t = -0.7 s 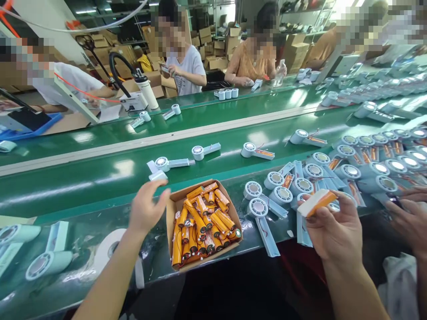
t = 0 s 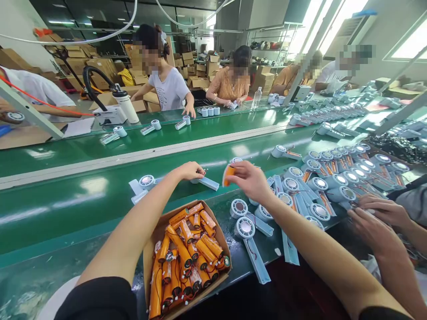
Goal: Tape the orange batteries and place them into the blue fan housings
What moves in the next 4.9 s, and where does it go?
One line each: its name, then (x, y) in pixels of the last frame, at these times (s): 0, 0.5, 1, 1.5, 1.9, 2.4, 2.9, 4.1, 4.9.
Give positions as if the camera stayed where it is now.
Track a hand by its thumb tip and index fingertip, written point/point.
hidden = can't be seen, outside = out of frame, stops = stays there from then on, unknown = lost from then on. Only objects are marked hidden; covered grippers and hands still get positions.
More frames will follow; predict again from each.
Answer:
white tape roll: (60, 300) (60, 300) (60, 300) (54, 314) (26, 308) (83, 298) (137, 290) (118, 307) hidden
orange battery: (229, 174) (212, 179) hidden hidden hidden hidden hidden hidden hidden
orange battery: hidden hidden hidden hidden hidden hidden outside (241, 207) (278, 215)
blue fan housing: (202, 180) (205, 179) (215, 175) (253, 158) stops
blue fan housing: (151, 181) (151, 181) (151, 181) (151, 181) (151, 181) (151, 181) (151, 181) (151, 181) (205, 170)
left hand: (206, 178)/(203, 176) (212, 174)/(209, 170) (174, 194)/(176, 191) outside/(67, 318) outside/(44, 300) outside/(93, 304) (117, 319)/(144, 295) (132, 319)/(131, 300) (205, 175)/(201, 171)
right hand: (226, 179)/(227, 171) (212, 183)/(208, 176) (213, 176)/(218, 179) (180, 214)/(182, 209) outside (163, 253)/(161, 251) (155, 286)/(162, 262) (235, 193)/(236, 182) (275, 215)/(292, 214)

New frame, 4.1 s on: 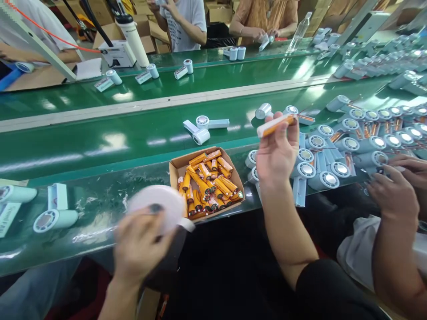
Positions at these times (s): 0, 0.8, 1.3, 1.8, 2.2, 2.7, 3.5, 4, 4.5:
white tape roll: (155, 210) hidden hidden hidden (121, 207) (121, 207) (121, 207) (123, 207) (123, 200)
orange battery: (276, 125) (322, 133) (258, 98) (241, 113) (242, 115) (244, 118) (259, 119) stops
blue fan housing: (210, 123) (222, 119) (226, 126) (231, 124) (233, 121) (238, 123) (251, 114) stops
blue fan housing: (197, 133) (197, 133) (197, 133) (197, 133) (197, 133) (197, 133) (221, 125) (229, 145) (233, 145)
left hand: (166, 219)/(164, 207) (221, 127)/(217, 124) (223, 133)/(221, 129) (229, 126)/(225, 124) (234, 120)/(231, 118) (238, 120)/(234, 116) (165, 166)/(169, 167) (127, 224)/(130, 212) (144, 213)/(133, 200)
right hand: (260, 130)/(260, 123) (301, 149)/(318, 152) (239, 121)/(237, 113) (232, 129)/(229, 124) (230, 131)/(228, 129) (238, 123)/(239, 126) (219, 133)/(217, 121) (223, 139)/(222, 140) (162, 280)/(187, 267)

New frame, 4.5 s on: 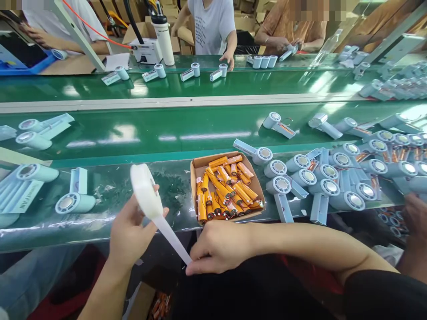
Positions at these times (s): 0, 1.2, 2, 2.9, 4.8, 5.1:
white tape roll: (145, 191) (184, 192) (158, 187) hidden (151, 189) (153, 191)
orange battery: hidden (214, 179) (337, 177) (325, 218) hidden hidden
blue fan housing: (254, 152) (254, 152) (254, 152) (232, 134) (254, 133) (260, 125)
left hand: (164, 206)/(154, 192) (179, 207)/(196, 198) (184, 188)/(182, 196) (234, 141)/(232, 136) (248, 129)/(250, 123) (158, 202)/(156, 191)
right hand: (181, 279)/(203, 269) (208, 193)/(207, 176) (340, 177)/(341, 150) (335, 217)/(321, 203) (254, 139)/(252, 138) (260, 131)/(256, 128)

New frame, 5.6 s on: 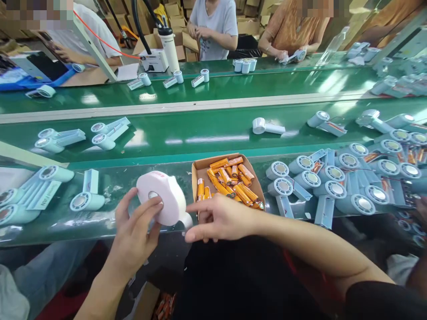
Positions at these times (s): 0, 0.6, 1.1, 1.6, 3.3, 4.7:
white tape roll: (161, 197) (165, 193) (185, 202) (210, 212) (152, 200) hidden
orange battery: hidden hidden (230, 171) (229, 191) (316, 129) (223, 128)
blue fan housing: hidden hidden hidden hidden (203, 143) (217, 132)
left hand: (152, 215)/(160, 206) (169, 211)/(163, 201) (180, 215)/(189, 205) (190, 221)/(212, 218) (189, 150)/(199, 146) (216, 124)/(213, 125)
right hand: (180, 242)/(181, 227) (205, 176)/(208, 173) (226, 172)/(222, 169) (238, 211)/(236, 215) (318, 136)/(335, 112) (257, 124)/(253, 121)

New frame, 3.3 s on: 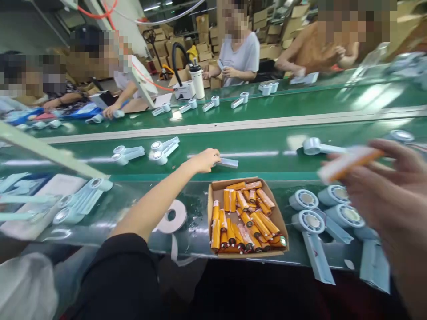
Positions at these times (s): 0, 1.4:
orange battery: (350, 163) (242, 148)
blue fan housing: (222, 162) (236, 152)
left hand: (208, 168)/(218, 165) (235, 145)/(232, 145)
right hand: (353, 172)/(375, 146) (278, 149)/(274, 146)

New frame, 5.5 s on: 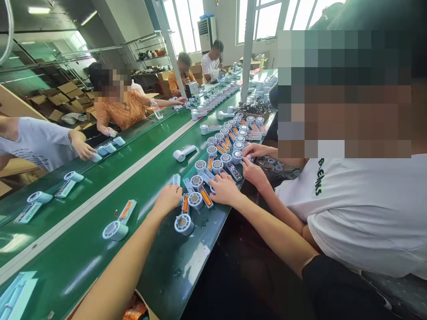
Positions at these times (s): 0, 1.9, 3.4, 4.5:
bunch of blue fan housings: (175, 185) outside hidden hidden
bunch of blue fan housings: (212, 182) (33, 249) hidden hidden
blue fan housing with battery: (199, 197) hidden outside (161, 247)
left hand: (181, 190)/(180, 195) outside unknown
right hand: (210, 194)/(208, 184) (128, 237)/(118, 229) outside (160, 256)/(169, 250)

